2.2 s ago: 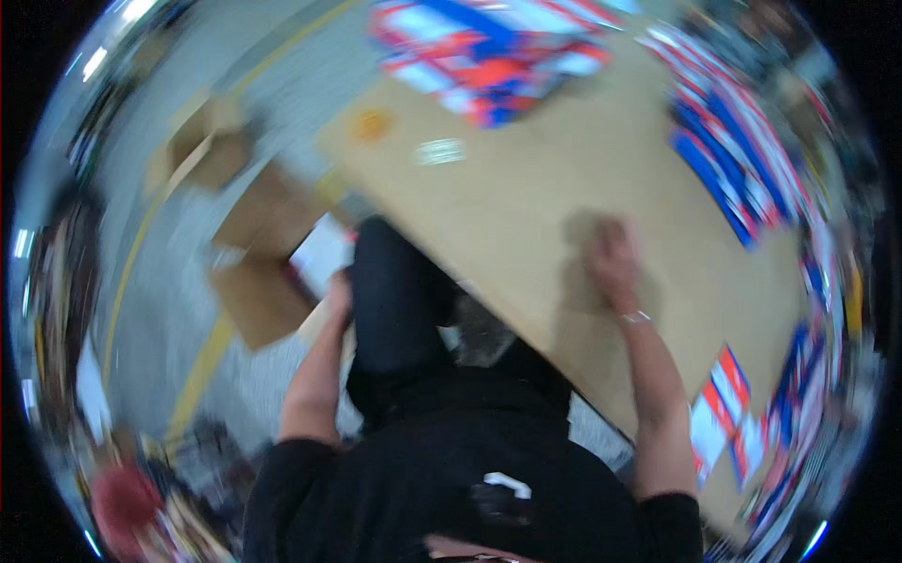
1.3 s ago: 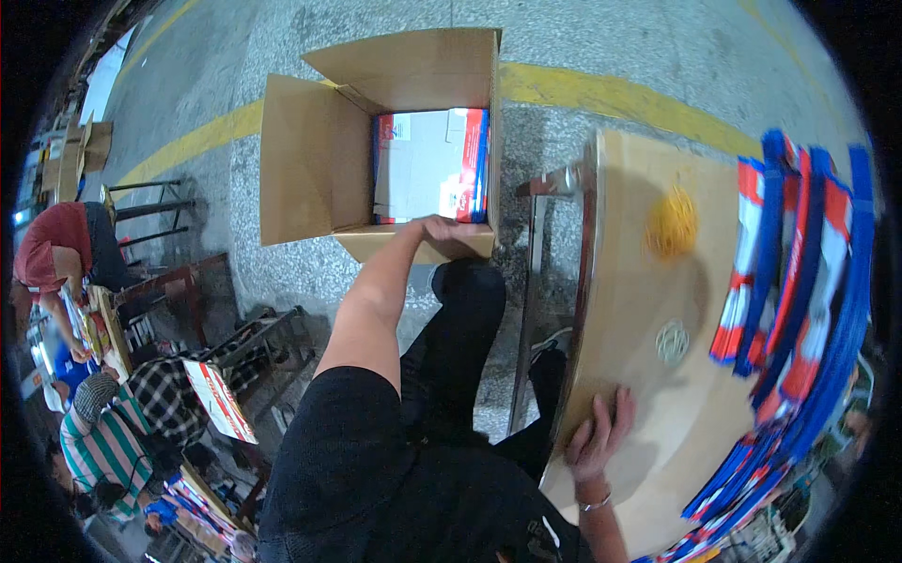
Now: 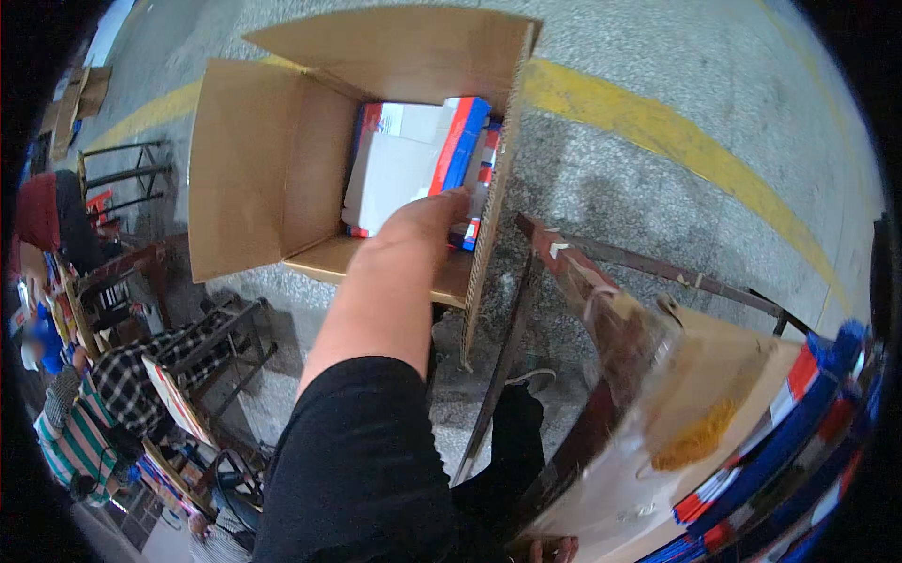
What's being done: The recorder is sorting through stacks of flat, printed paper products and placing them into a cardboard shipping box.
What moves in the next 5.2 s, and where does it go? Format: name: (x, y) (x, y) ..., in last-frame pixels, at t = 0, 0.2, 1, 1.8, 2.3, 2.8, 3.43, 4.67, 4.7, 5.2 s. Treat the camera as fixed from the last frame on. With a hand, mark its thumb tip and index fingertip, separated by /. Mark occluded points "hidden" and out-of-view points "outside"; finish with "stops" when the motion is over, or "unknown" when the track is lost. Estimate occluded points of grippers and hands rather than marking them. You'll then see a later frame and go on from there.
stack of flat red, white and blue cartons: (416, 162) (421, 163) outside (558, 535) outside stops
stack of flat red, white and blue cartons: hidden (446, 177) (446, 177) (446, 177) (446, 177) (446, 177) (428, 173) outside outside outside
left hand: (457, 214)/(460, 210) (446, 209)/(447, 205) outside outside (381, 276)/(375, 253) (406, 232)/(404, 236) (394, 203)/(371, 207) (213, 464)/(200, 380) (217, 496)/(190, 413) outside
right hand: (519, 530)/(542, 518) (518, 546)/(542, 532) outside outside (529, 547)/(544, 547) (526, 540)/(556, 525) unknown

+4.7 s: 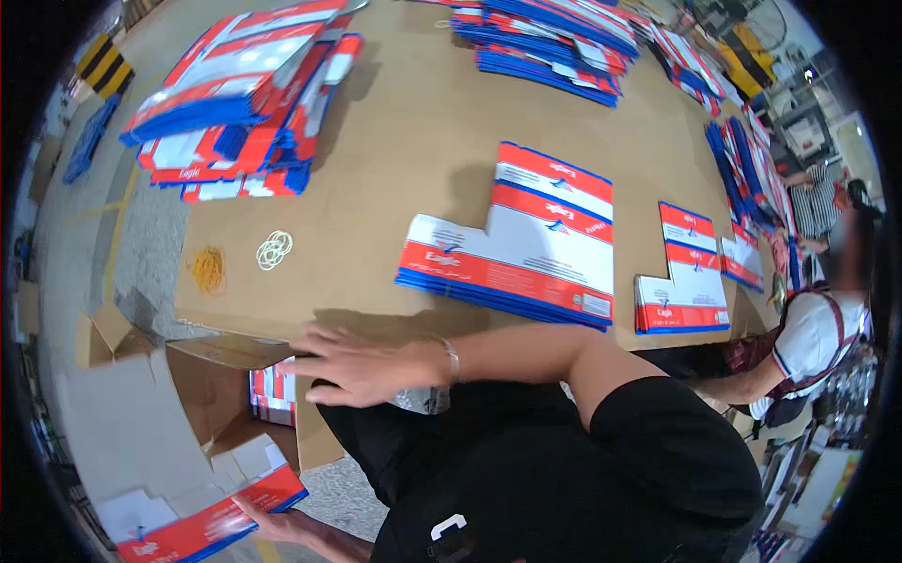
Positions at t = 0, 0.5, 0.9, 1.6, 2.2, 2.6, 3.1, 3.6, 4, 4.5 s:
stack of flat red, white and blue cartons: (169, 467) (602, 219) (601, 245) (563, 256) (537, 252) (527, 256) (547, 248) (528, 241) (537, 239) (549, 243)
left hand: (238, 499)/(227, 493) (430, 253)/(427, 228) (446, 300)/(453, 257) (431, 280)/(418, 252) (456, 283)/(456, 277) (465, 271)/(464, 255) (465, 343)/(450, 315) (398, 344)/(378, 331) (372, 341)/(352, 341) (369, 328)/(347, 346)
right hand: (316, 398)/(285, 365) (714, 253)/(660, 215) (596, 292)/(604, 260) (612, 276)/(601, 246) (611, 265)/(608, 238) (601, 250)/(593, 241) (595, 257)/(592, 243) (586, 258)/(582, 243) (571, 253)/(571, 241) (578, 257)/(577, 246)

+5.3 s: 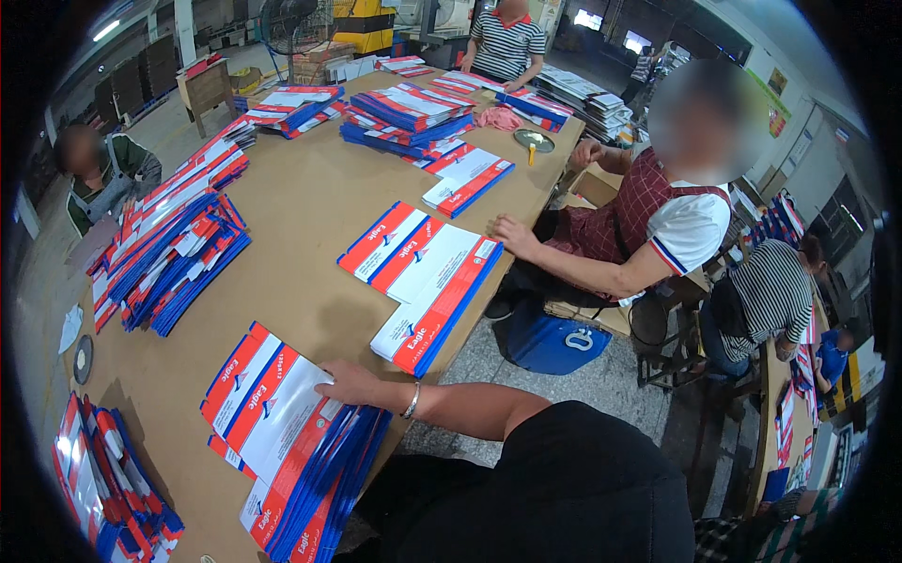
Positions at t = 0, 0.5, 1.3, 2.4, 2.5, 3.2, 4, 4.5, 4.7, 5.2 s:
stack of flat red, white and blue cartons: (279, 422) (276, 425) (301, 395) (280, 420) stops
left hand: (264, 562)/(268, 561) outside outside outside outside outside (210, 546)/(224, 549) (224, 536)/(231, 535) (223, 537)/(232, 536) (247, 552)/(243, 525)
right hand: (317, 389)/(318, 376) (315, 391)/(315, 375) (341, 364)/(341, 353) (316, 389)/(316, 371) stops

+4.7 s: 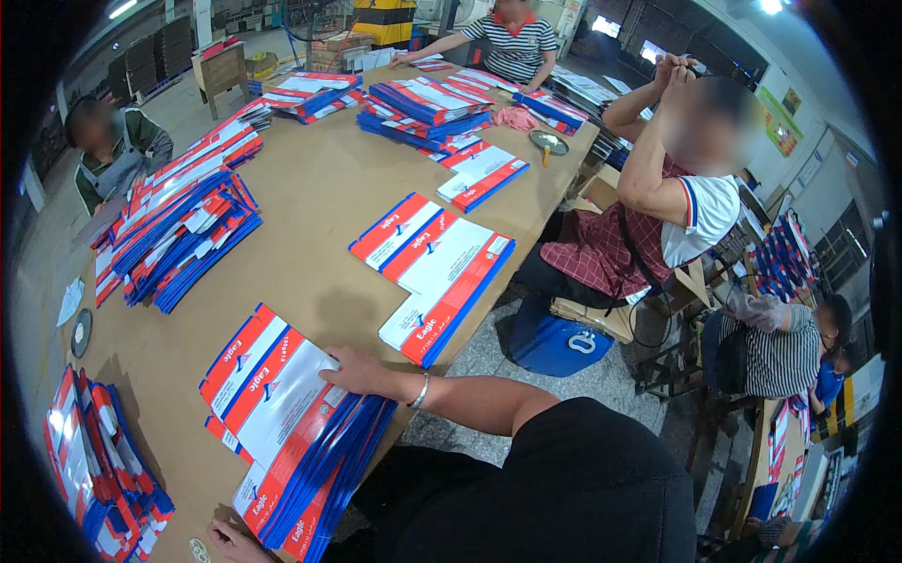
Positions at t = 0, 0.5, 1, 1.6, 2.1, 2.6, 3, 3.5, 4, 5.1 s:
stack of flat red, white and blue cartons: (279, 405) (282, 404) (282, 402) (282, 404) (284, 408) (282, 416) (277, 401) (273, 406) (268, 410) (315, 461)
left hand: (216, 520)/(225, 519) (240, 537)/(236, 509) (244, 530)/(239, 507) (247, 529)/(246, 509) (266, 517)/(252, 503) (289, 481)/(255, 463) (286, 474)/(250, 453) (259, 459)/(243, 461) (254, 460)/(235, 463) (239, 460)/(227, 471)
right hand: (321, 375)/(322, 357) (323, 375)/(321, 356) (322, 373)/(320, 354) (324, 374)/(324, 356) (334, 361)/(336, 342) (333, 364)/(327, 346) (331, 365)/(321, 342) (316, 414)/(305, 398) (317, 409)/(305, 396) (317, 349)/(315, 321)

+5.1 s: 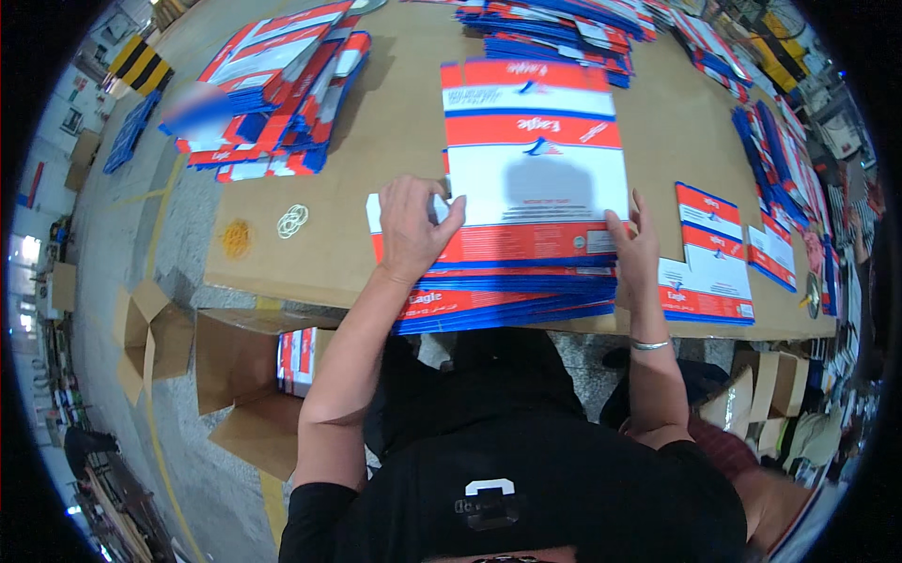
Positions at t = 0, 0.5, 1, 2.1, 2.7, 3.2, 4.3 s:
thin batch of flat Eagle cartons: (533, 176) (537, 147) (557, 151) (551, 152) (540, 149) (543, 143) (527, 190)
left hand: (460, 203)/(441, 197) (432, 242)/(424, 221) (436, 245)/(434, 239) (440, 220)/(433, 219) (430, 216)/(427, 215) (416, 201)/(412, 195) (410, 251)/(396, 220)
right hand: (611, 214)/(625, 196) (624, 222)/(616, 207) (624, 233)/(617, 221) (603, 220)/(607, 227) (606, 216)/(617, 230) (601, 216)/(609, 226) (603, 224)/(593, 220)

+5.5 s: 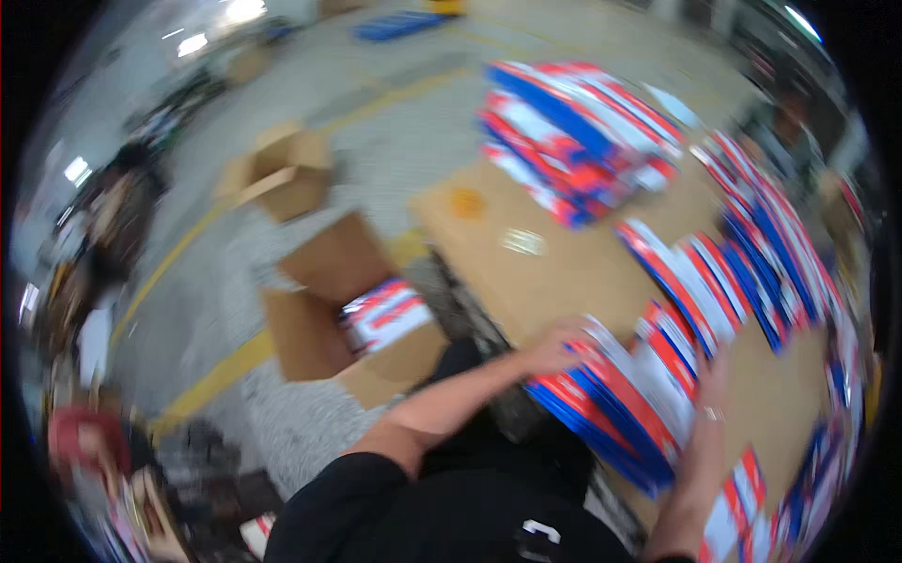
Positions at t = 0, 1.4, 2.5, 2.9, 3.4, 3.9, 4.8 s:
stack of flat red, white and blue cartons: (641, 394) (666, 387) (668, 419) (672, 423) (670, 422) (669, 419) (686, 409)
left hand: (595, 354)/(603, 343) (607, 359)/(616, 344) (599, 410)/(629, 369) (604, 409)/(635, 373) (603, 406)/(623, 386) (600, 411)/(618, 395) (609, 399)/(625, 390)
right hand: (708, 350)/(727, 336) (711, 432)/(729, 420) (682, 479)/(708, 466) (690, 476)/(696, 470) (696, 473)/(700, 471) (625, 418)/(639, 389) (716, 449)/(721, 444)

